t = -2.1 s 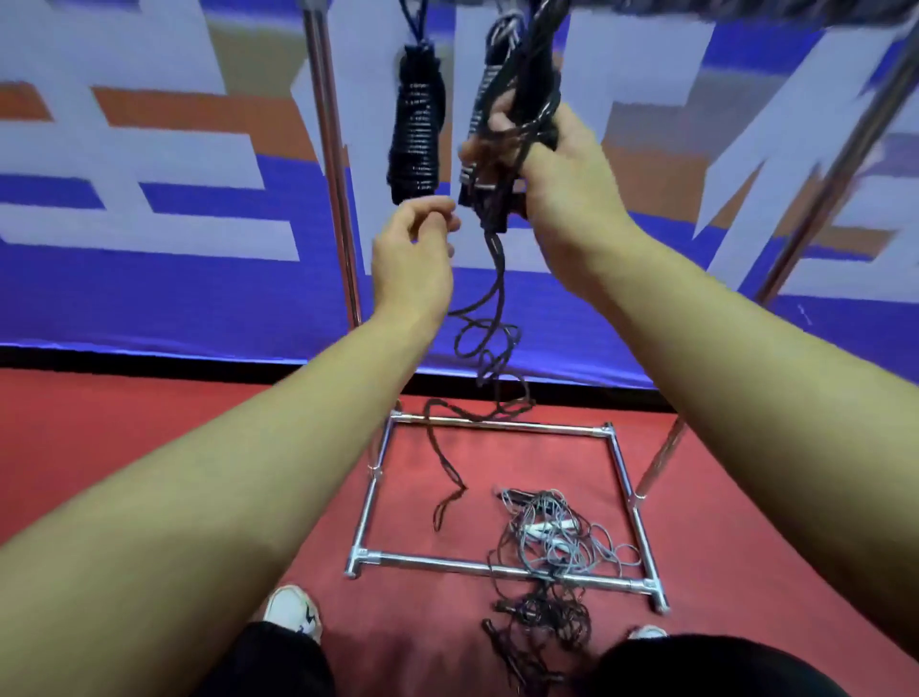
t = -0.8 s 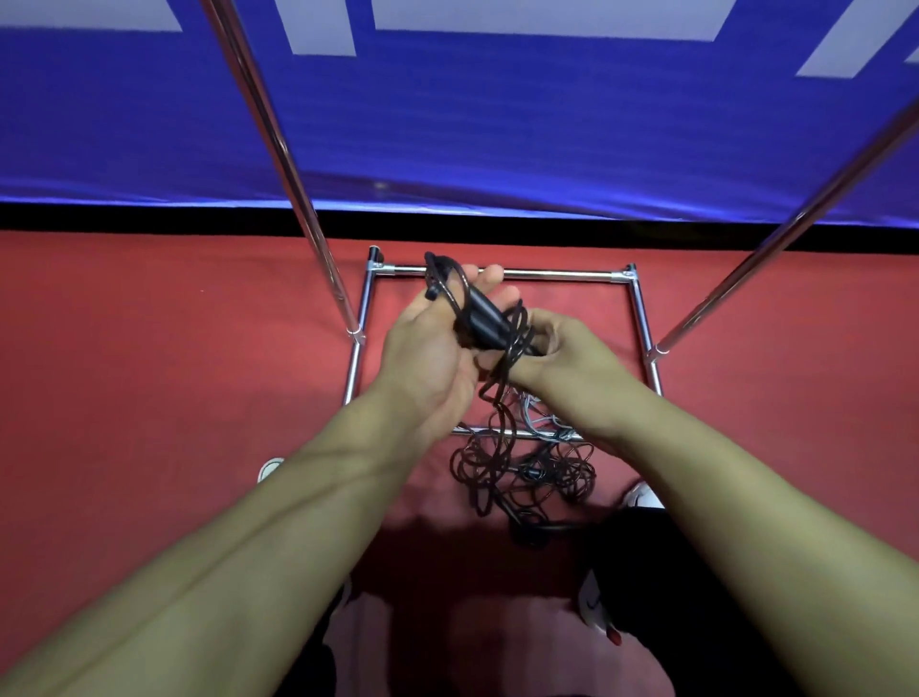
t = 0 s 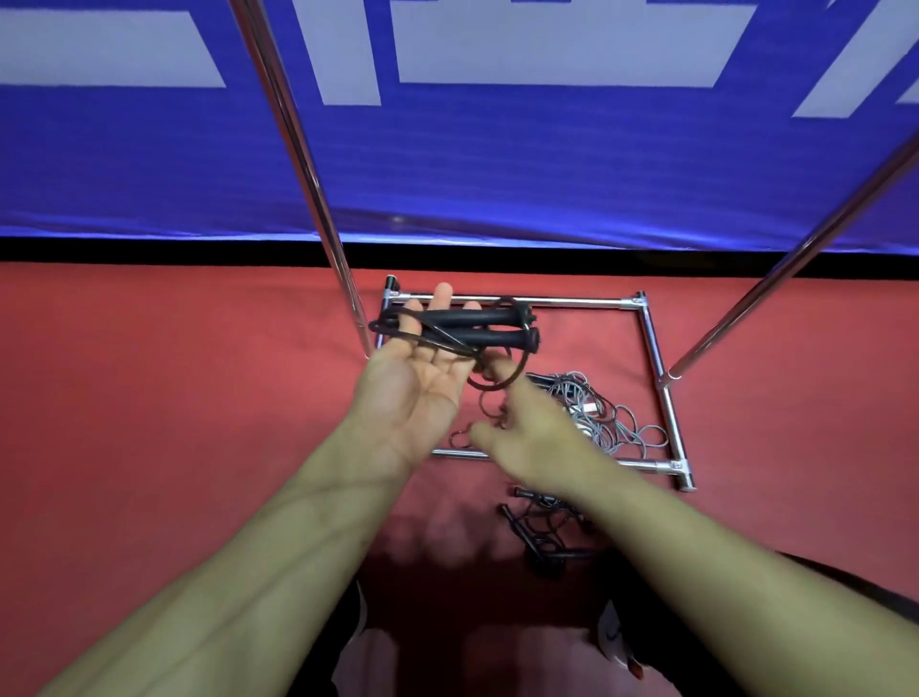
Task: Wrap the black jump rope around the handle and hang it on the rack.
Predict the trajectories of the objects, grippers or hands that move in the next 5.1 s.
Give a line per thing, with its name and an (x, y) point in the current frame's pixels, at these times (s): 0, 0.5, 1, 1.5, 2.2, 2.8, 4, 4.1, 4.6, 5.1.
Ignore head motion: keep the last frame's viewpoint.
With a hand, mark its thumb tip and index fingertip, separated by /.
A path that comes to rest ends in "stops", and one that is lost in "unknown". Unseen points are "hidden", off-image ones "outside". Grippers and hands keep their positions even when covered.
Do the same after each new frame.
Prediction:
black jump rope: (462, 328) (465, 337) (388, 342) (442, 363) (493, 384) (464, 370) (440, 362) (432, 362) (454, 414) (464, 358)
left hand: (423, 310)/(434, 304) (427, 319)/(440, 307) (371, 301)/(386, 297) (423, 306)/(431, 316) (486, 353)/(489, 345) (464, 333)/(474, 359) (432, 316)/(444, 328) (415, 307)/(428, 315) (484, 346)/(487, 362) (491, 342)/(506, 335)
right hand: (467, 426)/(459, 363) (450, 411)/(473, 352) (494, 332)/(489, 371) (521, 344)/(525, 321) (499, 370)/(494, 383) (493, 392)/(492, 392) (454, 423)/(456, 434) (488, 402)/(492, 416) (489, 422)/(460, 353) (521, 400)/(502, 401)

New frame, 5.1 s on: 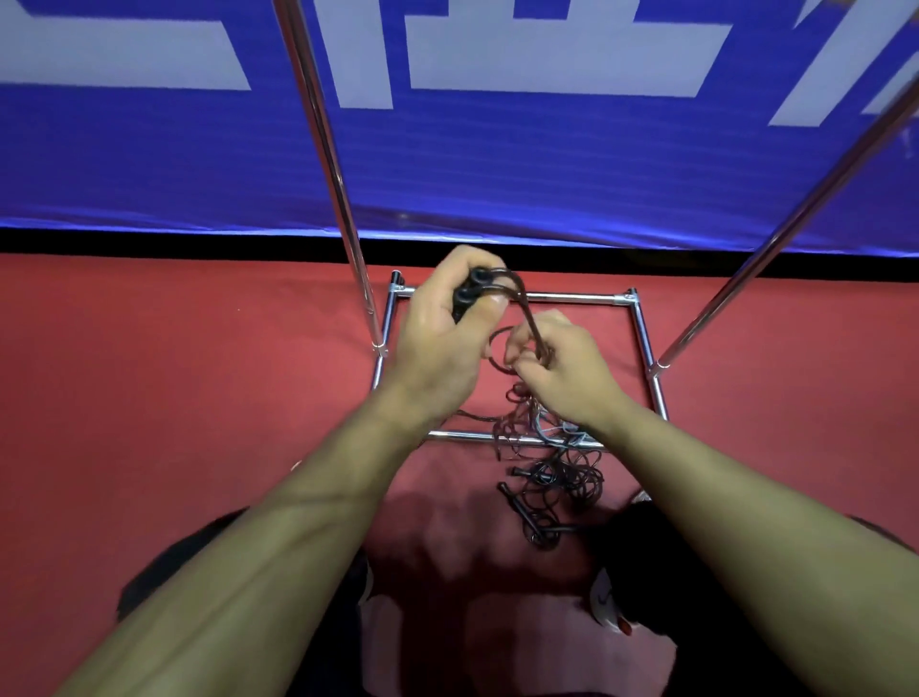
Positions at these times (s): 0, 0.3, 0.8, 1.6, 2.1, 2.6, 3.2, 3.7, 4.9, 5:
black jump rope: (474, 316) (453, 301) outside outside (338, 129) (515, 187) (492, 369) (493, 373) (443, 378) (446, 366)
left hand: (498, 294)/(511, 285) (492, 283)/(502, 274) outside unknown
right hand: (521, 361)/(505, 361) (567, 353)/(548, 339) outside outside (684, 381)/(673, 268) (596, 284)/(613, 321) (635, 301)/(620, 311) (600, 286)/(599, 277) (558, 304)/(576, 337) (570, 297)/(580, 329)

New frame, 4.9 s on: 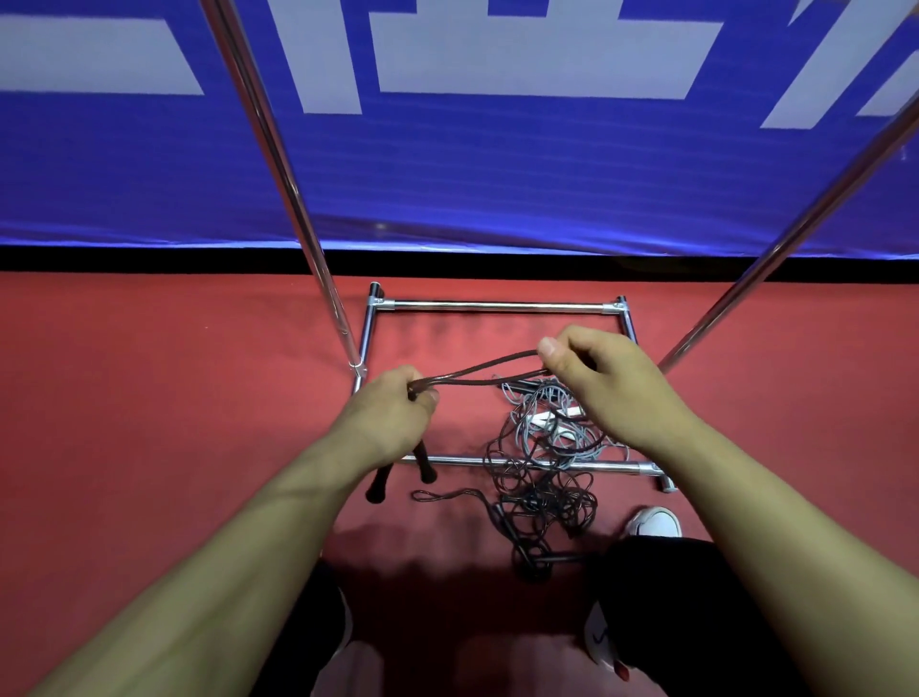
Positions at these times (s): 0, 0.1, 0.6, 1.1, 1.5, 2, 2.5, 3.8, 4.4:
black jump rope: (414, 424) (417, 411) (403, 426) (407, 391) (449, 390) (500, 372) (506, 362) (493, 364) (490, 379)
left hand: (432, 387)/(425, 405) (437, 374)/(443, 376) (417, 383)/(430, 395) (423, 359)/(441, 365) (422, 321)/(454, 332) (481, 364)/(507, 364) (452, 330)/(478, 347) (416, 295)/(463, 370) (423, 324)/(456, 347)
right hand: (540, 342)/(562, 378) (554, 333)/(566, 368) (530, 375)/(538, 400) (545, 341)/(533, 370) (439, 450)/(433, 447) (510, 344)/(499, 364) (515, 333)/(488, 353) (494, 333)/(487, 369) (464, 363)/(482, 402)

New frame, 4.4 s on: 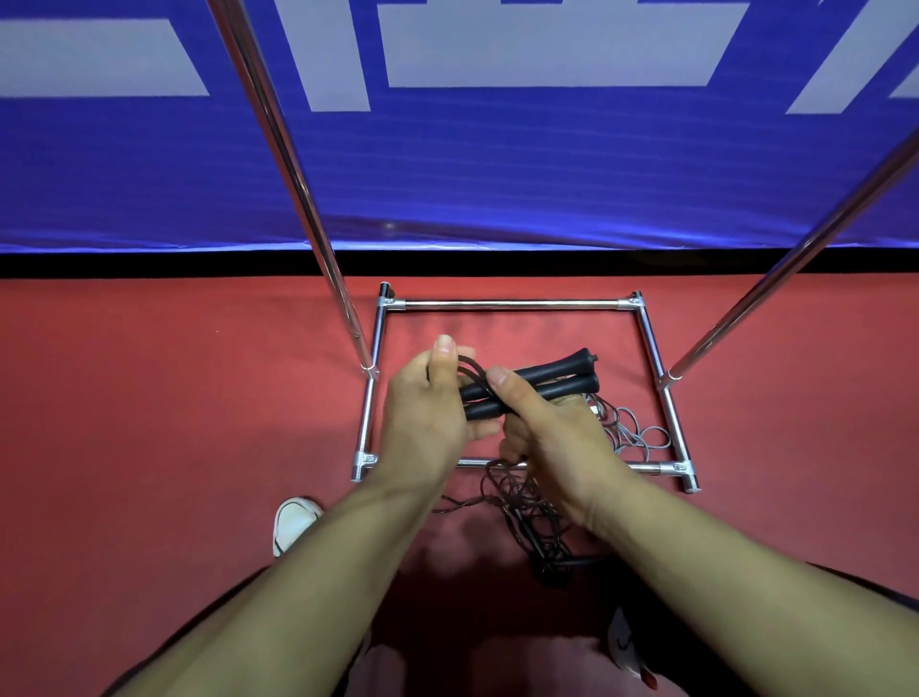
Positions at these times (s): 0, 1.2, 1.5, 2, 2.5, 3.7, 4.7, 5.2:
black jump rope: (517, 389) (466, 369) (516, 412) (519, 484) (478, 401) (514, 402) (527, 382) (534, 385)
left hand: (445, 332)/(478, 355) (383, 301)/(414, 327) (448, 325)/(476, 355) (495, 388)/(498, 410) (408, 327)/(415, 345) (444, 316)/(452, 336) (467, 307)/(452, 363) (459, 334)/(476, 376)
right hand: (489, 373)/(511, 415) (459, 433)/(433, 428) (458, 464)/(454, 473) (515, 374)/(508, 373) (509, 431)/(514, 409) (537, 367)/(484, 394) (507, 359)/(509, 402) (492, 396)/(485, 398)

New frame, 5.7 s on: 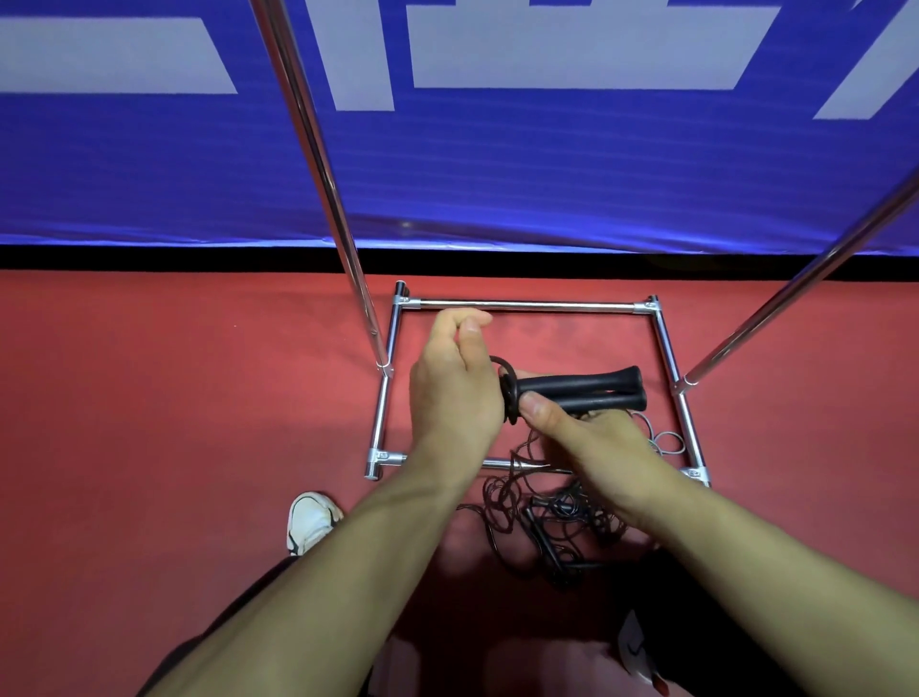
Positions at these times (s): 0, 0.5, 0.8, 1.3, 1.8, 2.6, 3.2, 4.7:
black jump rope: (553, 394) (561, 439) (540, 468) (497, 393) (525, 412) (493, 377) (503, 378) (539, 441)
left hand: (465, 318)/(491, 319) (508, 339)/(514, 330) (506, 364)/(516, 371) (436, 319)/(447, 318) (471, 326)/(482, 329) (412, 313)/(422, 309) (426, 323)/(434, 319) (485, 352)/(514, 357)
right hand: (519, 389)/(521, 432) (525, 438)/(506, 430) (565, 378)/(549, 370) (488, 470)/(503, 470) (522, 437)/(503, 437) (512, 435)/(538, 450) (521, 413)/(514, 425) (525, 456)/(515, 436)

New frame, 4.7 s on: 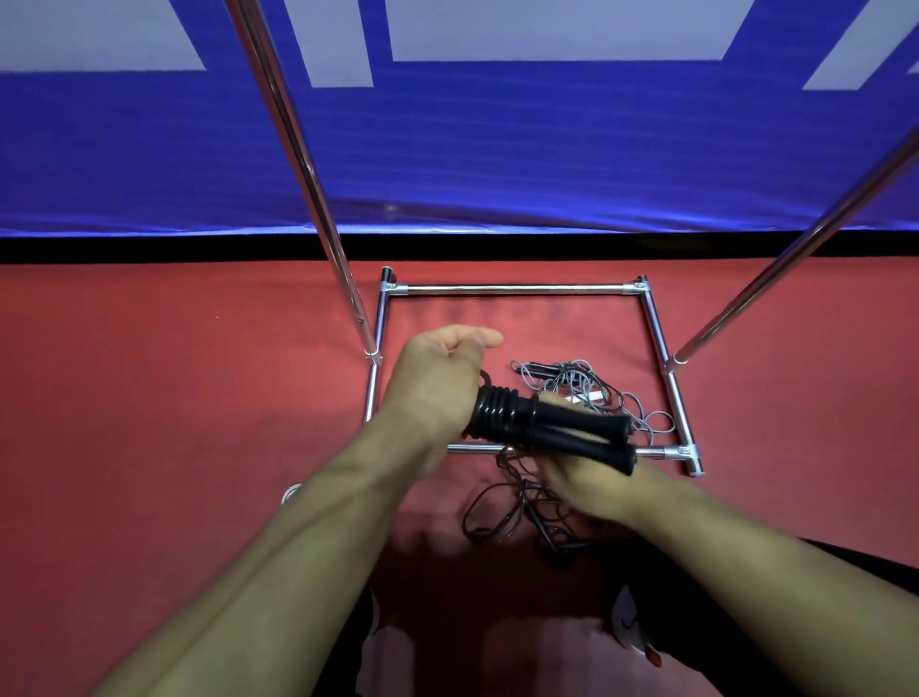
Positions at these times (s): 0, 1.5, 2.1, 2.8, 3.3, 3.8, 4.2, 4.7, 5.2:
black jump rope: (531, 424) (496, 368) (480, 423) (473, 373) (451, 361) (478, 375) (517, 393) (504, 407) (497, 385)
left hand: (473, 335)/(504, 339) (413, 319)/(435, 309) (428, 327)/(447, 329) (378, 317)/(402, 303) (363, 316)/(384, 300) (398, 329)/(416, 313) (426, 319)/(456, 316) (414, 317)/(441, 312) (410, 329)/(427, 326)
right hand: (518, 440)/(506, 420) (518, 405)/(497, 412) (562, 416)/(553, 400) (506, 419)/(499, 420) (530, 387)/(507, 431) (533, 377)/(500, 391) (525, 379)/(487, 423) (508, 427)/(478, 488) (524, 388)/(505, 439)

